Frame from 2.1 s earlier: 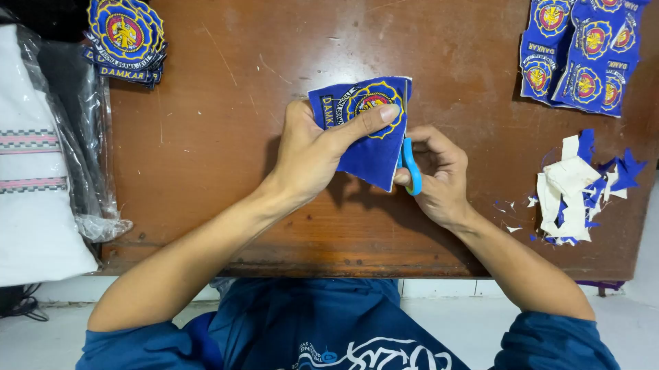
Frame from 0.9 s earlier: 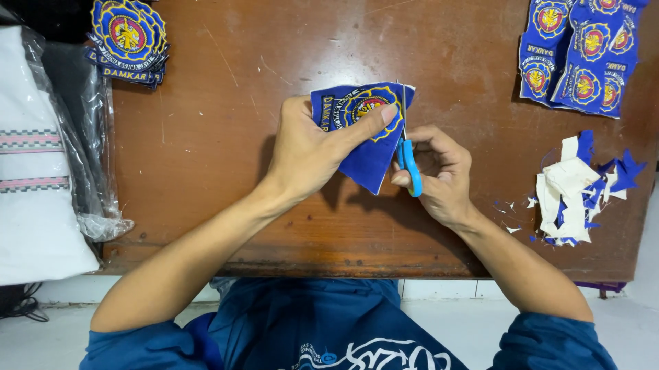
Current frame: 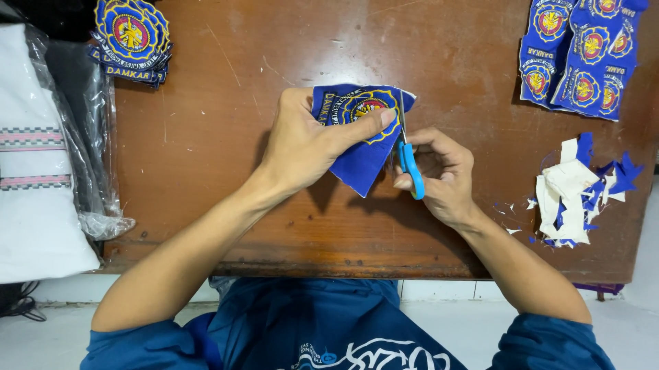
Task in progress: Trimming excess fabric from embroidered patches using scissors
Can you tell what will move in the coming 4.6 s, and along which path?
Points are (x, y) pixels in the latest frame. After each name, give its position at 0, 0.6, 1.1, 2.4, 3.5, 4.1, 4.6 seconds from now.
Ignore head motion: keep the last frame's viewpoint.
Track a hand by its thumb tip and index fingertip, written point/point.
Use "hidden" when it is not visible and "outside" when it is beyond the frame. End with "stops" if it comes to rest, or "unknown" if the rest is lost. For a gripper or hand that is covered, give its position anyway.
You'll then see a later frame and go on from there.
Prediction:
blue embroidered DAMKAR patch: (364, 129) (363, 132) (360, 132) (354, 136) (351, 135) (347, 134) (350, 139)
left hand: (390, 117)/(376, 130) (391, 124)/(372, 136) (390, 122)/(387, 124) (385, 131)/(369, 141) (378, 134)/(360, 141) (376, 136)/(369, 135) (379, 139)/(364, 145)
right hand: (395, 182)/(403, 147) (398, 185)/(402, 152) (398, 186)/(403, 148) (399, 195)/(399, 152) (395, 195)/(397, 155) (406, 203)/(392, 163) (405, 203)/(394, 163)

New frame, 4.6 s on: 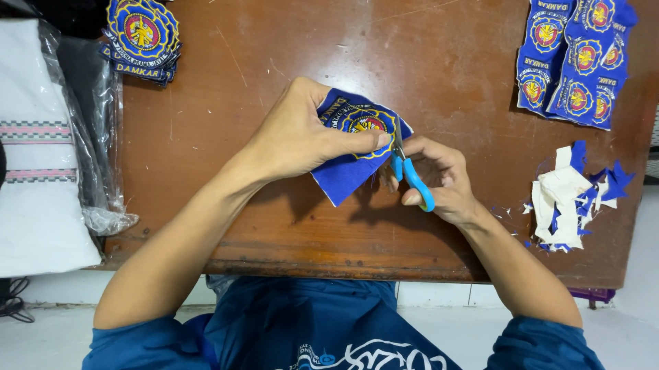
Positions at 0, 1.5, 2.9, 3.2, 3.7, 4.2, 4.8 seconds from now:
blue embroidered DAMKAR patch: (356, 139) (374, 139) (370, 139) (367, 139) (362, 140) (356, 140) (353, 142)
left hand: (384, 139)/(369, 146) (399, 118)/(389, 124) (396, 123)/(390, 125) (392, 124)/(384, 129) (390, 129)/(385, 126) (384, 131)/(377, 134) (381, 138)/(381, 135)
right hand: (408, 203)/(396, 165) (409, 188)/(404, 152) (400, 187)/(402, 152) (398, 190)/(404, 152) (399, 194)/(402, 155) (396, 199)/(400, 156) (397, 201)/(397, 160)

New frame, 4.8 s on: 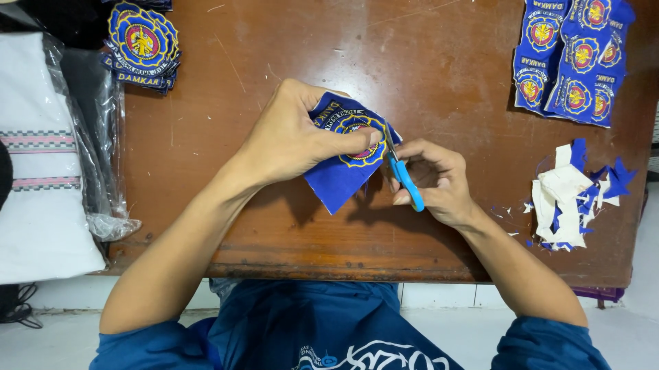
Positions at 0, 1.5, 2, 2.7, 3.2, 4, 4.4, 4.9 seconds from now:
left hand: (377, 140)/(377, 136) (373, 143)/(367, 146) (375, 145)/(368, 146) (375, 144)/(369, 145) (378, 143)/(374, 142) (385, 131)/(380, 130) stops
right hand: (395, 202)/(394, 161) (405, 208)/(392, 170) (398, 208)/(393, 166) (399, 207)/(391, 169) (400, 205)/(392, 169) (405, 203)/(397, 163) stops

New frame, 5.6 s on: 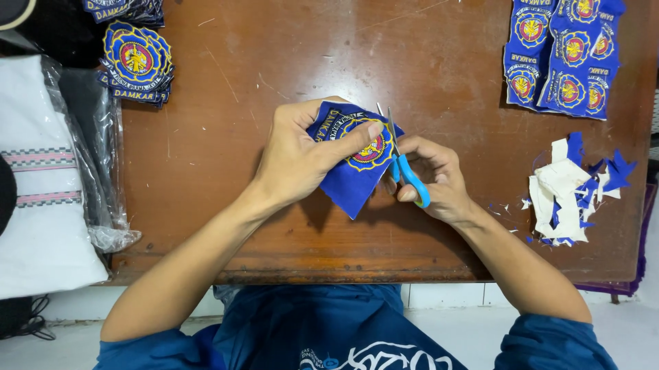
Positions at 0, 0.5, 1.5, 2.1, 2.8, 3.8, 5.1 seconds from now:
blue embroidered DAMKAR patch: (356, 151) (359, 152) (363, 151) (366, 150) (364, 153) (364, 152) (379, 124)
blue-handled scissors: (398, 160) (399, 159) (401, 156) (400, 155) (400, 156) (400, 154) (445, 115)
left hand: (377, 130)/(371, 131) (379, 128)/(376, 131) (383, 127)/(380, 130) (385, 126)/(383, 126) (384, 128)/(381, 129) (386, 130)/(382, 130) (405, 142)/(395, 127)
right hand: (404, 196)/(392, 163) (405, 196)/(391, 163) (404, 192)/(391, 159) (404, 189)/(391, 157) (400, 191)/(390, 156) (394, 185)/(393, 157) (413, 132)/(434, 112)

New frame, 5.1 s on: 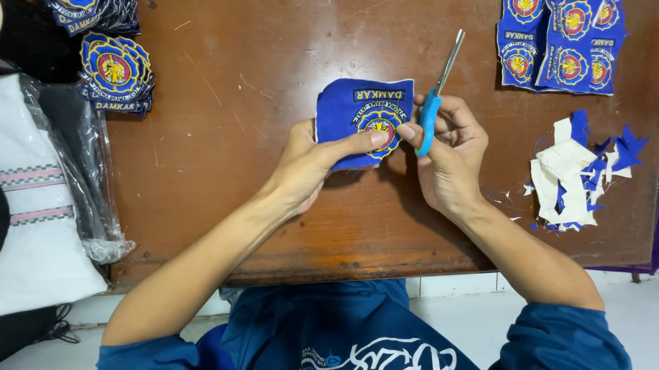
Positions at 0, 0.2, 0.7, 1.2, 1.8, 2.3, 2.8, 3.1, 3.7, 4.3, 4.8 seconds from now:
blue embroidered DAMKAR patch: (364, 119) (355, 115) (311, 83) (322, 94) (326, 95) stops
blue-handled scissors: (432, 105) (421, 108) (391, 148) (386, 156) stops
left hand: (388, 137)/(379, 122) (384, 131)/(371, 125) (344, 99)/(329, 91) (357, 115)/(338, 96) (356, 126)/(337, 100) (354, 128)/(337, 100) (351, 129)/(337, 98) (353, 133)/(339, 100) (356, 131)/(341, 99) (354, 134)/(339, 104) (359, 127)/(343, 95)
right hand: (401, 125)/(422, 102) (390, 131)/(413, 107) (386, 190)/(384, 145) (384, 191)/(383, 151) stops

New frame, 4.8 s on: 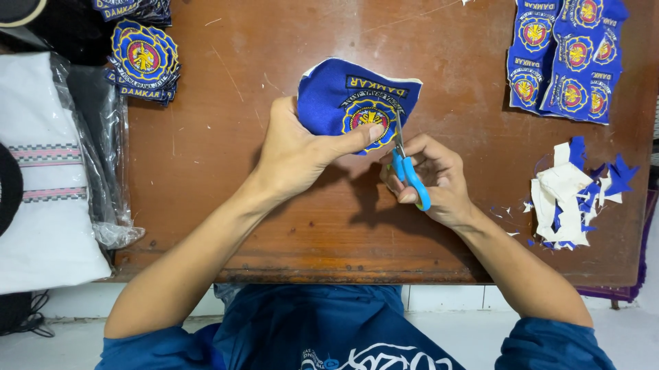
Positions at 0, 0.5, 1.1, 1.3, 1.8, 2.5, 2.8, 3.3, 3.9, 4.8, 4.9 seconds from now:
blue embroidered DAMKAR patch: (358, 104) (359, 107) (361, 112) stops
left hand: (385, 132)/(371, 101) (391, 126)/(376, 102) (396, 126)/(385, 106) (395, 125)/(384, 108) (394, 128)/(382, 107) (395, 131)/(380, 109) stops

